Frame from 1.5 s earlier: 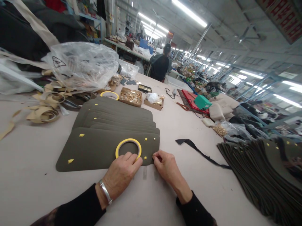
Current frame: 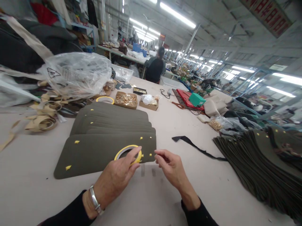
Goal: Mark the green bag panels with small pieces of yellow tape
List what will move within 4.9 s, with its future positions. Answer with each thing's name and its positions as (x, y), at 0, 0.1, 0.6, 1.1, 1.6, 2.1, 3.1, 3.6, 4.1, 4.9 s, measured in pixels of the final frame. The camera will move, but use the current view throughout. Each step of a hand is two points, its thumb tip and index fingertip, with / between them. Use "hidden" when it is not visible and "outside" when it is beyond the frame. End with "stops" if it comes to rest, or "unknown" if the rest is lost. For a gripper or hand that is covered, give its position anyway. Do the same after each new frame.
yellow tape roll: (128, 157) (129, 157) (131, 155) (135, 146) (132, 144) (131, 145) (131, 145) (135, 158) (130, 156) (128, 160)
green bag panel: (101, 154) (101, 154) (101, 154) (101, 154) (101, 154) (101, 154) (101, 154) (99, 159) (91, 170) (91, 170)
green bag panel: (151, 146) (151, 146) (151, 146) (151, 146) (151, 146) (151, 146) (150, 145) (151, 155) (150, 173) (145, 174)
green bag panel: hidden hidden hidden hidden hidden hidden hidden (116, 138) (110, 147) (104, 145)
left hand: (138, 163)/(141, 149) (139, 164)/(141, 150) (139, 166)/(144, 164) (144, 156)/(145, 161) (139, 156)/(140, 159) (139, 156)/(139, 158) (138, 157)/(140, 157) (141, 175)/(141, 178) (135, 168)/(141, 164) (135, 169)/(141, 166)
right hand: (156, 158)/(153, 155) (153, 163)/(148, 159) (149, 166)/(144, 170) (149, 147)/(150, 150) (152, 139)/(150, 142) (154, 136)/(155, 132) (155, 135)/(153, 135) (155, 143)/(153, 144) (155, 159)/(150, 157) (144, 168)/(139, 171)

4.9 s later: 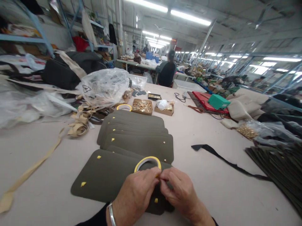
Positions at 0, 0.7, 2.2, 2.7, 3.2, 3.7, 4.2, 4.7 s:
yellow tape roll: (148, 168) (148, 160) (148, 160) (146, 160) (147, 159) (148, 153) (148, 154) (141, 151)
left hand: (155, 179)/(161, 176) (158, 176)/(160, 179) (156, 175)/(158, 177) (156, 170)/(160, 159) (156, 168)/(159, 170) (156, 165)/(158, 169) (155, 167)/(157, 170) (149, 163)/(152, 162)
right hand: (164, 179)/(159, 182) (170, 158)/(169, 161) (166, 158)/(165, 163) (169, 165)/(165, 163) (165, 170)/(160, 171) (167, 151)/(167, 153) (166, 150)/(164, 149) (166, 151)/(163, 152)

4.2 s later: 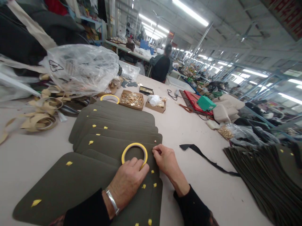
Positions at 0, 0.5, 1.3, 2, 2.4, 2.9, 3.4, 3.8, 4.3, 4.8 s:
yellow tape roll: (134, 156) (127, 152) (124, 156) (134, 141) (126, 141) (134, 155) (134, 158) (141, 159) (133, 152) (132, 152)
left hand: (142, 170)/(144, 173) (136, 166)/(139, 165) (138, 167)/(138, 163) (147, 156)/(146, 150) (137, 152)/(141, 147) (142, 167)/(149, 150) (144, 174)/(148, 170) (152, 172)/(151, 176) (141, 164)/(142, 166) (141, 164)/(142, 166)
right hand: (155, 151)/(153, 149) (155, 152)/(152, 153) (155, 151)/(155, 142) (154, 153)/(156, 146) (155, 158)/(156, 154) (158, 166)/(154, 161) (156, 174)/(151, 176) (159, 161)/(158, 163) (157, 164)/(155, 165) (157, 162)/(155, 158)

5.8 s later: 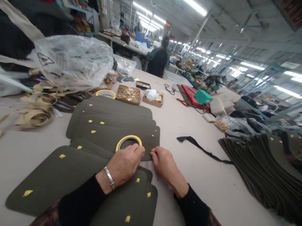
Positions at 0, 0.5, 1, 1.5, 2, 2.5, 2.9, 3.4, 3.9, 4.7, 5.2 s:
yellow tape roll: (129, 146) (136, 148) (138, 149) (137, 147) (136, 147) (135, 148) (129, 149) (129, 153) (141, 148) (140, 144) (136, 144)
left hand: (141, 153)/(141, 157) (144, 156)/(148, 154) (144, 162)/(150, 151) (147, 157)/(148, 162) (144, 161)/(145, 163) (143, 162)/(144, 163) (138, 159)/(141, 160) (144, 160)/(143, 161) (150, 156)/(157, 145) (151, 154)/(150, 158) (144, 157)/(145, 159)
right hand: (153, 153)/(151, 156) (160, 156)/(156, 154) (154, 162)/(148, 163) (152, 155)/(152, 157) (153, 146)/(152, 148) (156, 144)/(157, 140) (153, 146)/(152, 147) (153, 152)/(152, 153) (158, 154)/(153, 151) (156, 152)/(155, 153) (157, 148)/(156, 152)

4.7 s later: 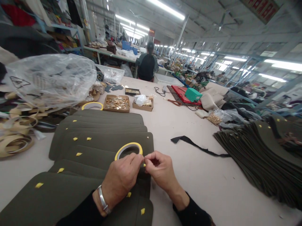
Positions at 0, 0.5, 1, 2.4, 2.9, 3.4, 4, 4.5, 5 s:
yellow tape roll: (129, 154) (127, 154) (127, 154) (128, 155) (128, 153) (128, 151) (128, 151) (127, 150) (116, 144)
left hand: (140, 163)/(141, 166) (136, 166)/(138, 168) (136, 166)/(137, 169) (138, 164)/(142, 152) (139, 164)/(140, 169) (137, 163)/(138, 166) (136, 164)/(138, 166) (134, 162)/(137, 164) (125, 151)/(130, 148)
right hand: (147, 159)/(146, 161) (150, 155)/(149, 158) (152, 153)/(151, 149) (145, 162)/(140, 163) (145, 157)/(145, 160) (149, 150)/(147, 153) (153, 146)/(152, 145) (148, 148)/(146, 151) (147, 148)/(143, 147)

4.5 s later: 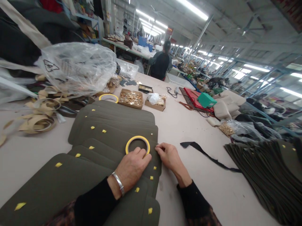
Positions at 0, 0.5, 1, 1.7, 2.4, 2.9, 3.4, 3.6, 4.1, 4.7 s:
yellow tape roll: (138, 146) (131, 139) (135, 143) (133, 144) (127, 138) (124, 138) (126, 149) (127, 151) (125, 153) (125, 148)
left hand: (144, 160)/(146, 162) (139, 147)/(143, 145) (143, 152)/(147, 142) (142, 153)/(144, 156) (136, 149)/(137, 151) (135, 147)/(134, 149) (134, 157)/(141, 148) (135, 160)/(142, 143) (136, 160)/(138, 163) (134, 159)/(135, 161)
right hand: (157, 148)/(155, 150) (159, 148)/(155, 147) (150, 152)/(145, 153) (153, 143)/(153, 146) (152, 143)/(153, 139) (151, 144)/(149, 145) (153, 145)/(150, 143) (148, 157)/(142, 155) (146, 161)/(141, 164) (151, 157)/(150, 160)

